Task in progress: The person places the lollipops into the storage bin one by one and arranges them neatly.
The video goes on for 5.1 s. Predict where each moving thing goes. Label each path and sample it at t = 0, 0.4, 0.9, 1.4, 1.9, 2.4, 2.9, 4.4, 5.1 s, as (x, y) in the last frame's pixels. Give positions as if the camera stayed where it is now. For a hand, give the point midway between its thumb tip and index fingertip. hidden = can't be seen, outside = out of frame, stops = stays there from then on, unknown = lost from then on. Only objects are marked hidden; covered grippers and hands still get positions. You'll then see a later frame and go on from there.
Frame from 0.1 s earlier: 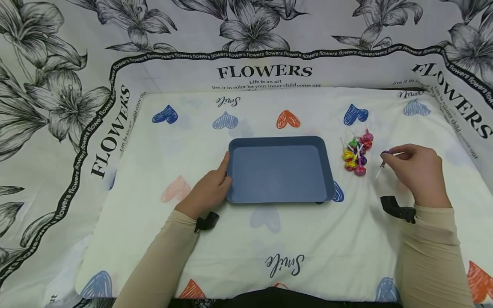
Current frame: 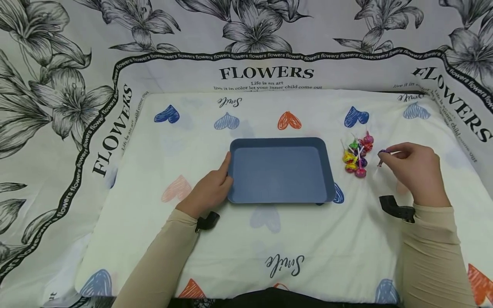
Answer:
purple lollipop: (383, 156) (352, 153) (321, 150) (296, 151) (271, 148) (248, 150) (240, 151) stops
right hand: (379, 152) (351, 148) (318, 147) (293, 149) (266, 146) (243, 149) (234, 149) (234, 152) (255, 139)

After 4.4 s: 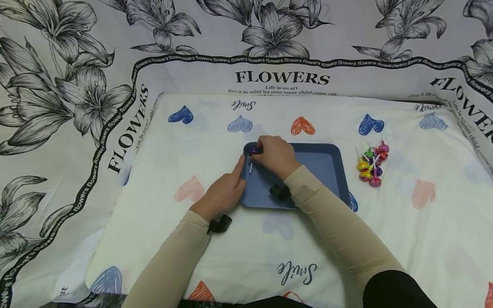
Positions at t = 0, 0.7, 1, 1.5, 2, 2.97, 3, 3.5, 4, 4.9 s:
yellow lollipop: (365, 175) (365, 175) (365, 175) (365, 175) (365, 175) (365, 175) (365, 175) (371, 173) (369, 169) (358, 152)
right hand: (248, 155) (270, 142) (287, 141) (313, 141) (343, 147) (358, 172) (359, 172) (362, 176) (359, 170) (353, 150)

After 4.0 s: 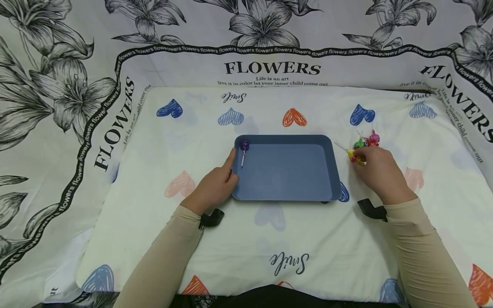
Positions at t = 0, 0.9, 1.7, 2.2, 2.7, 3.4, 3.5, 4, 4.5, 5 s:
yellow lollipop: (360, 160) (349, 144) (314, 136) (291, 136) (275, 139) (259, 145) (257, 146) (253, 148) stops
right hand: (349, 161) (344, 142) (308, 132) (287, 133) (270, 137) (254, 143) (252, 144) (248, 147) stops

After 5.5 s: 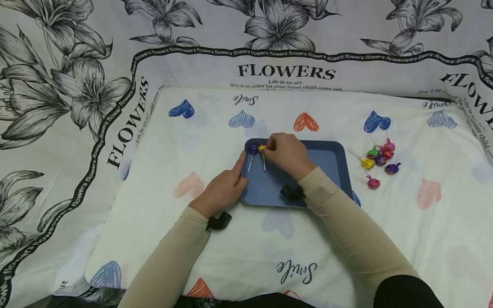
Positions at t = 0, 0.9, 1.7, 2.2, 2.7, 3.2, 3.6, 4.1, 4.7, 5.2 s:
pink lollipop: (374, 183) (374, 183) (374, 183) (374, 183) (374, 183) (374, 183) (372, 181) (367, 180) (378, 172) (370, 162)
right hand: (260, 152) (275, 149) (310, 143) (346, 138) (368, 148) (375, 164) (372, 177) (369, 180) (374, 169) (367, 159)

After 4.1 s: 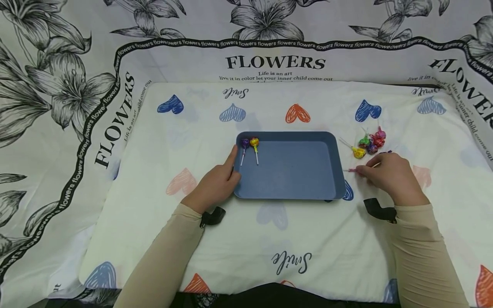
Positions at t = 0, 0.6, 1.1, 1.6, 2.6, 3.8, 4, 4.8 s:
pink lollipop: (358, 170) (369, 162) (360, 152) (339, 147) (305, 147) (275, 145) (272, 144) (264, 145)
right hand: (360, 171) (365, 159) (358, 149) (334, 143) (299, 144) (269, 144) (265, 144) (258, 146)

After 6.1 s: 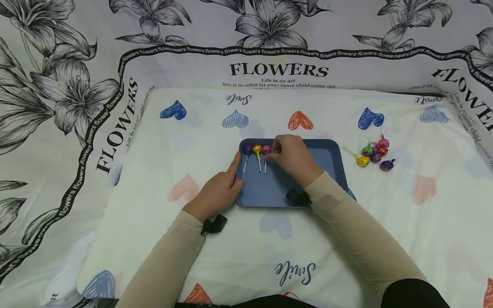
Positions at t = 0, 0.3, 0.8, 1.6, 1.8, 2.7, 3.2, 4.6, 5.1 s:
yellow lollipop: (362, 161) (362, 161) (362, 161) (362, 161) (362, 161) (362, 159) (365, 155) (357, 137) (345, 138)
right hand: (264, 156) (282, 149) (314, 139) (357, 148) (357, 154) (358, 161) (360, 158) (354, 136) (343, 135)

